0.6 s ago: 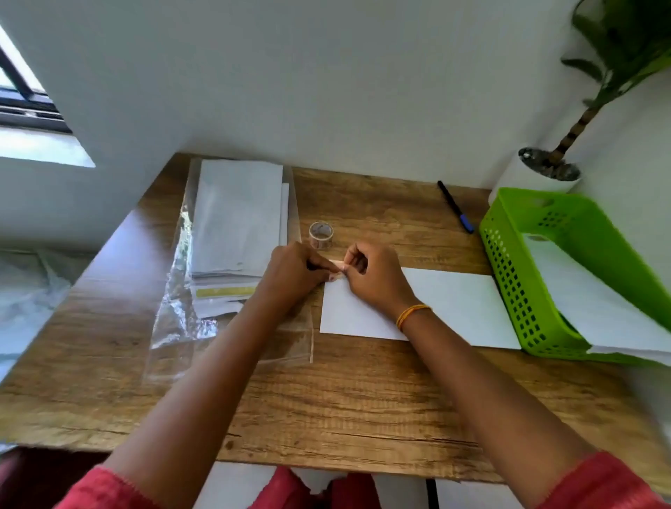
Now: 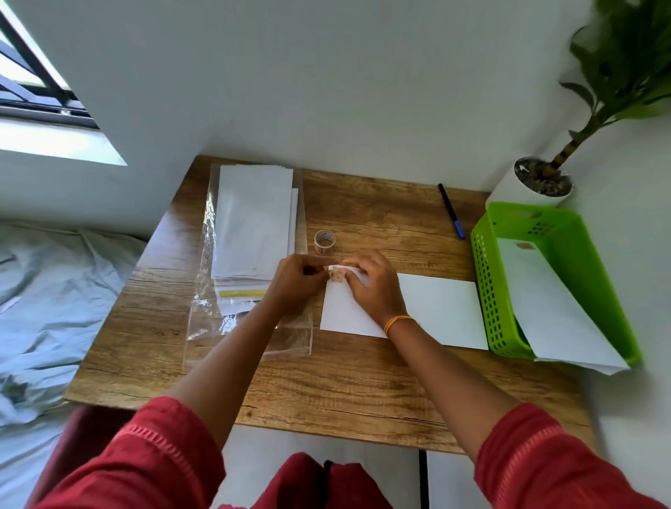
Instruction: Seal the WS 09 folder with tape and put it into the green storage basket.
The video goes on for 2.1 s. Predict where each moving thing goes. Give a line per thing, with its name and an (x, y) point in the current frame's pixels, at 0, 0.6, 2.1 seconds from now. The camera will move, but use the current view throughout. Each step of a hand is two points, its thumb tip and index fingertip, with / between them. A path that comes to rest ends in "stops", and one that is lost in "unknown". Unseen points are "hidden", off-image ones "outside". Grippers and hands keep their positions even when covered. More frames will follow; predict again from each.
white envelope with a small sticker: (411, 306) (404, 312) (550, 305)
left hand: (330, 273)/(333, 262) (334, 290)/(334, 257) (516, 271)/(513, 259)
right hand: (344, 270)/(346, 261) (349, 300)/(359, 264) (584, 265)/(585, 261)

